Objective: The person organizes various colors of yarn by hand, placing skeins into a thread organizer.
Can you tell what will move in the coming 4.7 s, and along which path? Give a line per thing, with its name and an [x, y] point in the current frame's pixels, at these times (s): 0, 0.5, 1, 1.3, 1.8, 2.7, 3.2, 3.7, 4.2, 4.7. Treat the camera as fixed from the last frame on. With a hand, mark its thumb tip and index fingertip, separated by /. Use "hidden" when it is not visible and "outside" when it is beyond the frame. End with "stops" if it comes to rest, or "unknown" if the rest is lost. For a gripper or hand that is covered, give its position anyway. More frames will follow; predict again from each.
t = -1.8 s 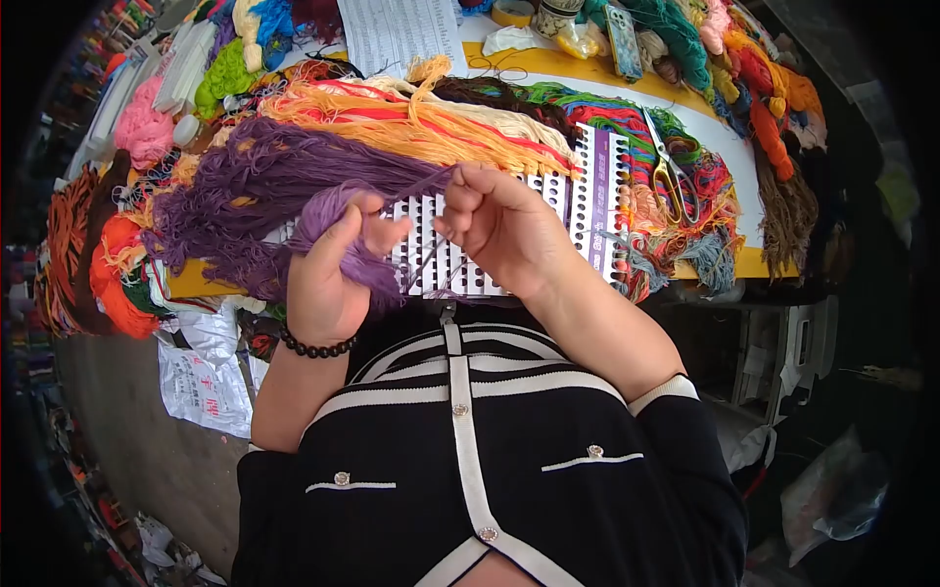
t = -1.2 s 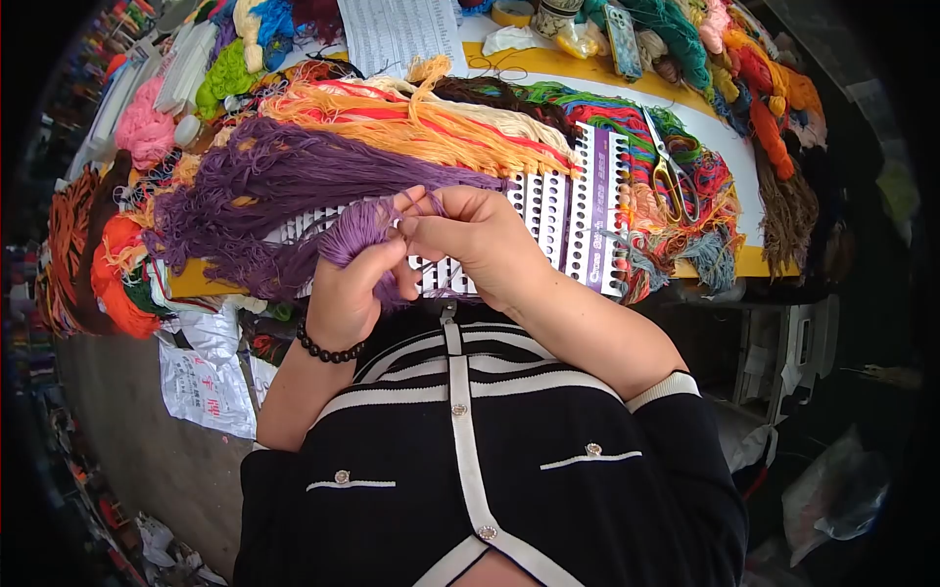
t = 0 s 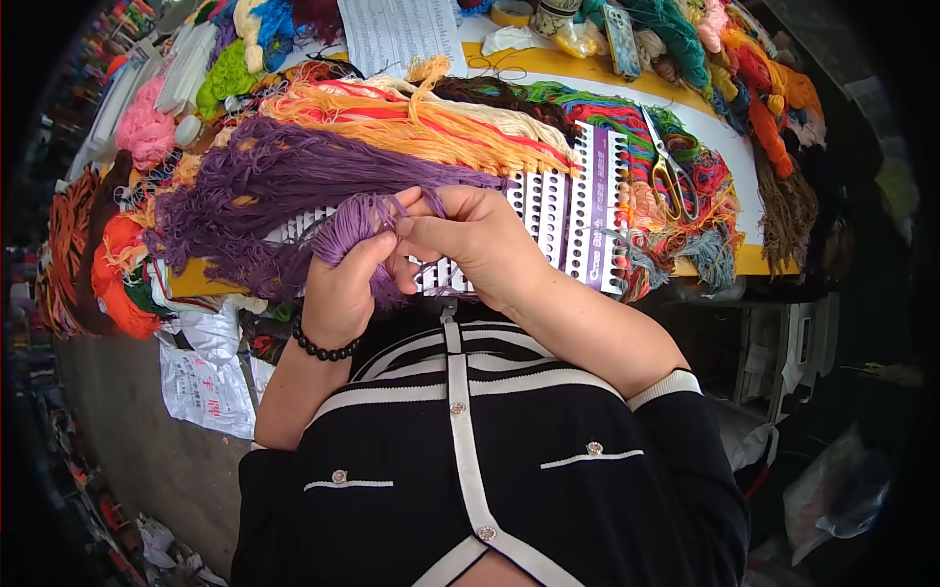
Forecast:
purple yarn skein: [354, 227] [355, 228] [365, 231] [315, 266] [227, 299] [439, 251] [337, 178] [474, 163] [465, 165] [480, 161]
bunch of purple yarn strands: hidden hidden hidden [459, 181] [622, 238] [572, 206] [696, 254] [577, 259] [573, 261] [566, 261]
left hand: [388, 237]/[411, 199] [393, 242]/[416, 197] [402, 247]/[416, 200] [272, 240]/[282, 195] [135, 299]/[135, 283] [509, 264]/[513, 275] [404, 164]/[427, 147] [530, 174]/[528, 171] [511, 186]/[505, 170] [540, 166]/[538, 152]
right hand: [406, 227]/[395, 227] [412, 214]/[401, 216] [407, 240]/[407, 241] [526, 172]/[513, 170] [775, 182]/[772, 179] [545, 264]/[540, 255] [788, 174]/[783, 166] [548, 179]/[545, 196] [548, 173]/[546, 189] [554, 175]/[548, 180]

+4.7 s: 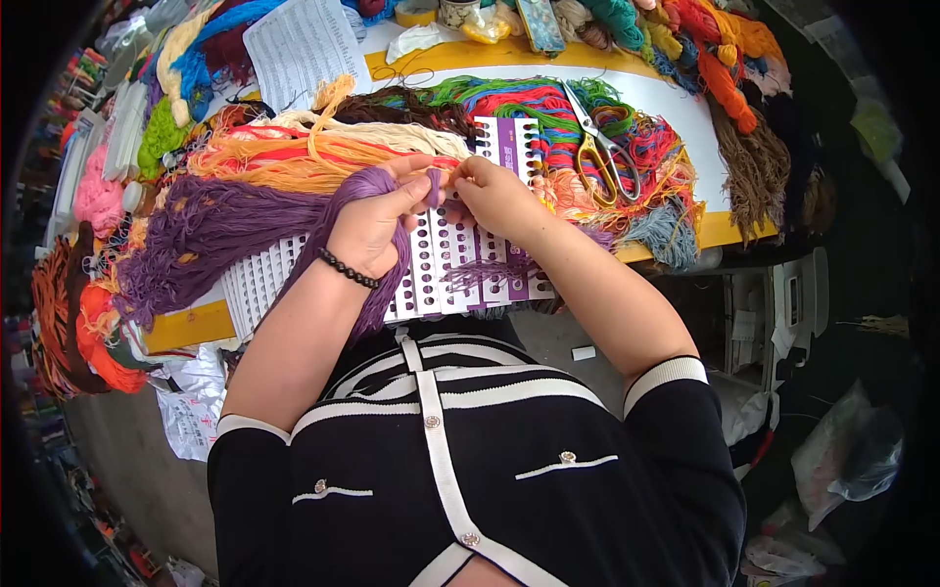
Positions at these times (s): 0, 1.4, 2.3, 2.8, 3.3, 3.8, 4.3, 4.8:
purple yarn skein: [361, 191] [210, 285] [218, 322] [213, 324] [207, 324] [228, 319] [217, 320] [216, 324]
bunch of purple yarn strands: [477, 273] [300, 198] hidden hidden hidden hidden hidden hidden
left hand: [424, 182]/[426, 165] [185, 230]/[201, 211] [251, 321]/[266, 284] [230, 302]/[256, 290] [232, 316]/[244, 283] [260, 325]/[264, 276] [244, 325]/[259, 282] [244, 306]/[261, 288]
right hand: [455, 182]/[452, 188] [438, 193]/[439, 188] [261, 309]/[256, 320] [257, 301]/[254, 306] [266, 269]/[257, 280] [254, 319]/[253, 318] [260, 299]/[256, 297] [259, 313]/[252, 314]

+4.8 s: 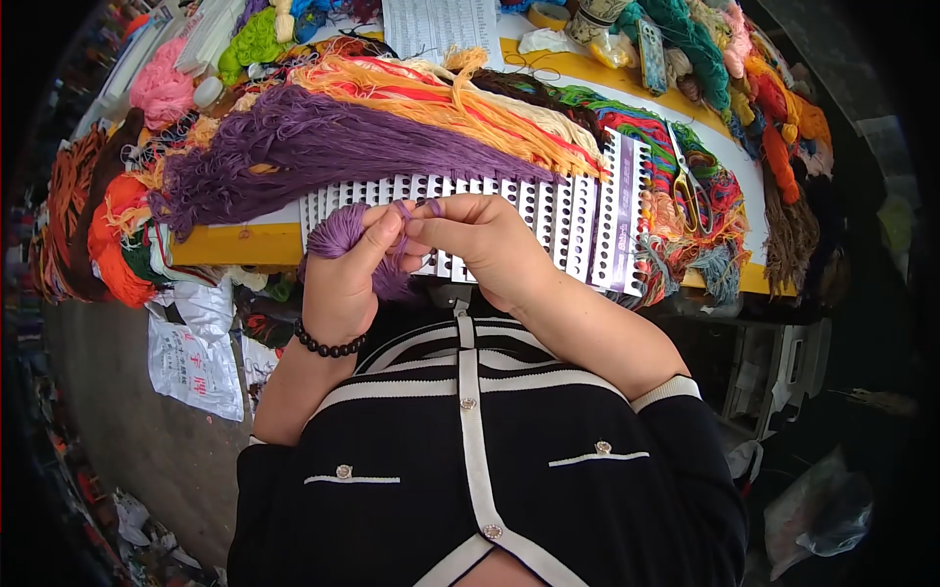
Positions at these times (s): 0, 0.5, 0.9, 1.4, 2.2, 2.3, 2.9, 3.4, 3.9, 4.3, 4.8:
purple yarn skein: [339, 232] [343, 232] [356, 235] [353, 231] [366, 234] [363, 234] [354, 236] [286, 252] [215, 246] [500, 155] [524, 151]
bunch of purple yarn strands: hidden hidden hidden hidden hidden hidden hidden [569, 162] [700, 243] stops
left hand: [392, 220]/[410, 209] [389, 218]/[408, 211] [400, 254]/[422, 205] [394, 253]/[414, 206] [410, 256]/[425, 199] [407, 256]/[426, 202] [394, 227]/[420, 219] [189, 210]/[194, 199] [102, 210]/[106, 192] [553, 154]/[560, 163] [584, 182]/[580, 176]
right hand: [417, 231]/[402, 231] [422, 222]/[412, 228] [413, 244]/[405, 242] [421, 238]/[410, 240] [412, 242]/[404, 244] [416, 240]/[407, 242] [427, 242]/[411, 232] [692, 138]/[682, 141] [840, 252]/[839, 254] [611, 192]/[607, 195] [596, 180]/[594, 200]

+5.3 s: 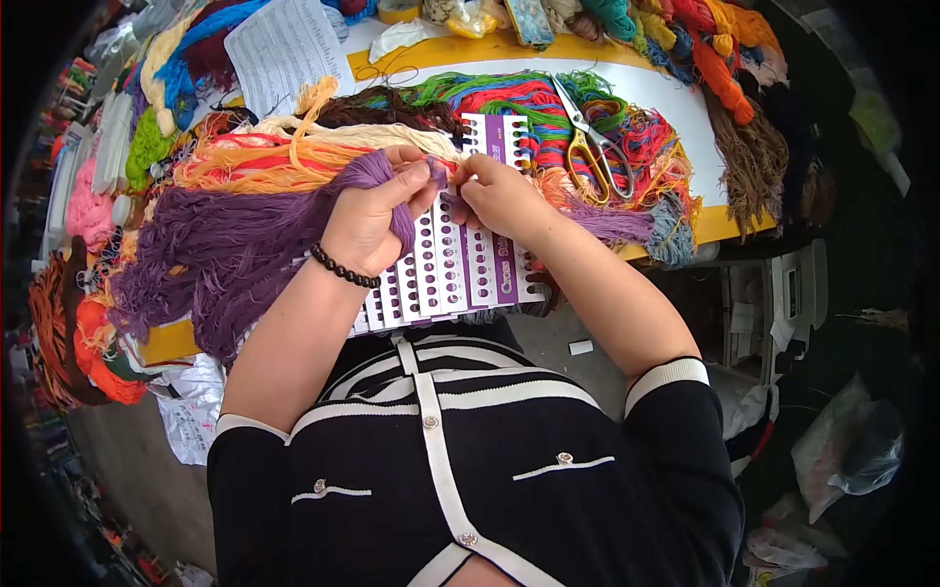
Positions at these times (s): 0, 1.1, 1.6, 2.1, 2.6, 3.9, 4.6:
purple yarn skein: [360, 179] [232, 259] [281, 283] [264, 292] [265, 292] [283, 292] [270, 295]
bunch of purple yarn strands: [595, 220] [289, 178] [287, 191] stops
left hand: [423, 166]/[420, 157] [182, 189]/[202, 175] [326, 303]/[340, 242] [297, 291]/[320, 262] [293, 280]/[318, 260] [319, 307]/[330, 249] [298, 283]/[320, 257]
right hand: [466, 188]/[456, 188] [451, 192]/[451, 187] [318, 290]/[312, 294] [316, 292]/[309, 289] [325, 286]/[321, 290] [317, 296]/[318, 305] [327, 288]/[322, 277]

